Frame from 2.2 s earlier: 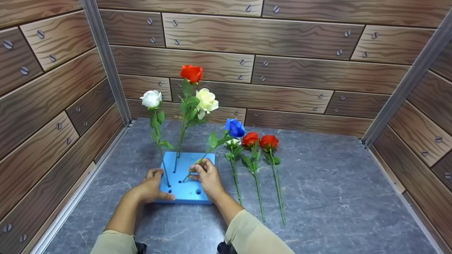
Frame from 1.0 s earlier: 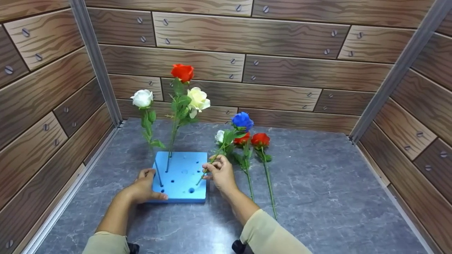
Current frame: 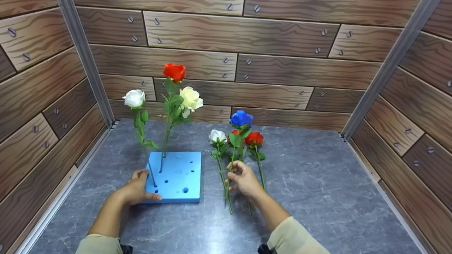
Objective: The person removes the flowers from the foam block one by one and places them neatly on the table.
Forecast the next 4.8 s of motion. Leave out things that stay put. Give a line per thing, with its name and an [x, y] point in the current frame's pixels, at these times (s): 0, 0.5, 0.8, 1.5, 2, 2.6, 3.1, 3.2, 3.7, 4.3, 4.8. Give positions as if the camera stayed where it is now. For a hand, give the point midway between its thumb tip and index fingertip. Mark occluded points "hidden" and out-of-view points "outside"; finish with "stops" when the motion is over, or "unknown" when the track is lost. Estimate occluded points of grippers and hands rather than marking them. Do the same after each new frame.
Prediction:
blue rose: [234, 151] [247, 158] [259, 159] [278, 164] [283, 169] [282, 173] [281, 173] [281, 173] [280, 173] [282, 173] [280, 170]
right hand: [234, 174] [249, 179] [260, 180] [279, 182] [287, 187] [288, 189] [287, 189] [287, 189] [286, 187] [287, 183] [275, 173]

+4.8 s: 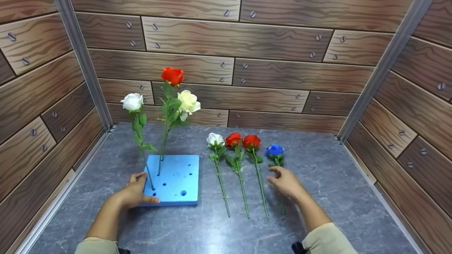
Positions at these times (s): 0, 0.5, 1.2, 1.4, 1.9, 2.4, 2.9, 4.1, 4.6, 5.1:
long-stemmed white rose: [141, 141] [141, 141] [141, 141] [141, 141] [141, 141] [141, 141] [141, 141] [165, 143] [177, 146] [178, 147]
right hand: [273, 176] [240, 172] [200, 173] [190, 175] [170, 175] [162, 177] [159, 180] [161, 183] [163, 182] [165, 181]

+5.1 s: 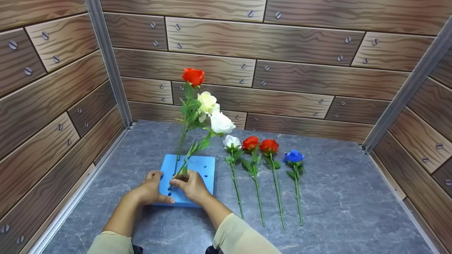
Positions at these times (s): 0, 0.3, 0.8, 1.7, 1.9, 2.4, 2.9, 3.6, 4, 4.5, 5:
long-stemmed white rose: [195, 148] [202, 146] [210, 141] [221, 140] [224, 140] [232, 139] [245, 144] [261, 150] [270, 155] [286, 161] [300, 167]
right hand: [180, 182] [185, 177] [192, 172] [211, 172] [216, 172] [228, 174] [243, 178] [259, 182] [269, 187] [285, 192] [299, 195]

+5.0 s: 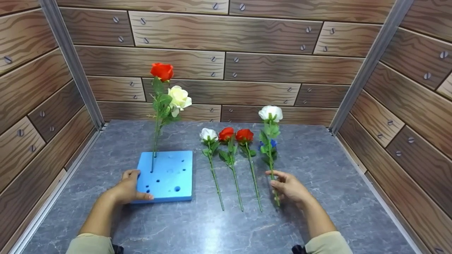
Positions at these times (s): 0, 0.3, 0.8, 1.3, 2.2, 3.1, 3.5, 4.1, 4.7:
long-stemmed white rose: [270, 152] [280, 155] [288, 162] [291, 169] [288, 169] stops
right hand: [273, 178] [282, 181] [294, 184] [300, 186] [298, 189] [295, 174] [283, 166] [254, 157] [213, 155]

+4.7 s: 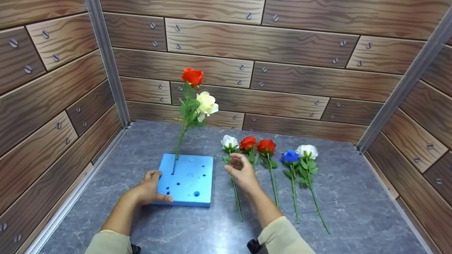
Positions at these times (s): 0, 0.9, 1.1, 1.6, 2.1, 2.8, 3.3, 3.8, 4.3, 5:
long-stemmed red rose: [184, 122] [184, 122] [184, 122] [185, 121] [184, 128] [192, 131] [204, 129] [213, 128] [228, 123] [241, 120]
right hand: [234, 164] [190, 161] [187, 159] [181, 162] [179, 168] [181, 166] [185, 162] [190, 160] [205, 159] [226, 165]

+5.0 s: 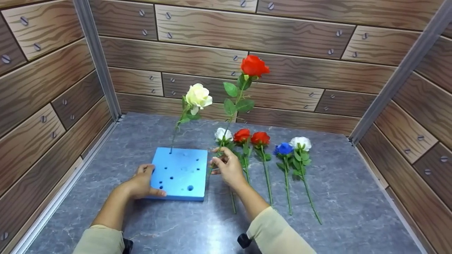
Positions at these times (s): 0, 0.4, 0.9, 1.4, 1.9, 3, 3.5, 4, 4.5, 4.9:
long-stemmed red rose: [234, 113] [239, 114] [255, 120] [271, 124] [284, 131] [312, 157] [329, 170] [327, 178] stops
right hand: [219, 158] [230, 161] [246, 167] [264, 170] [283, 173] [318, 189] [336, 197] [342, 204] stops

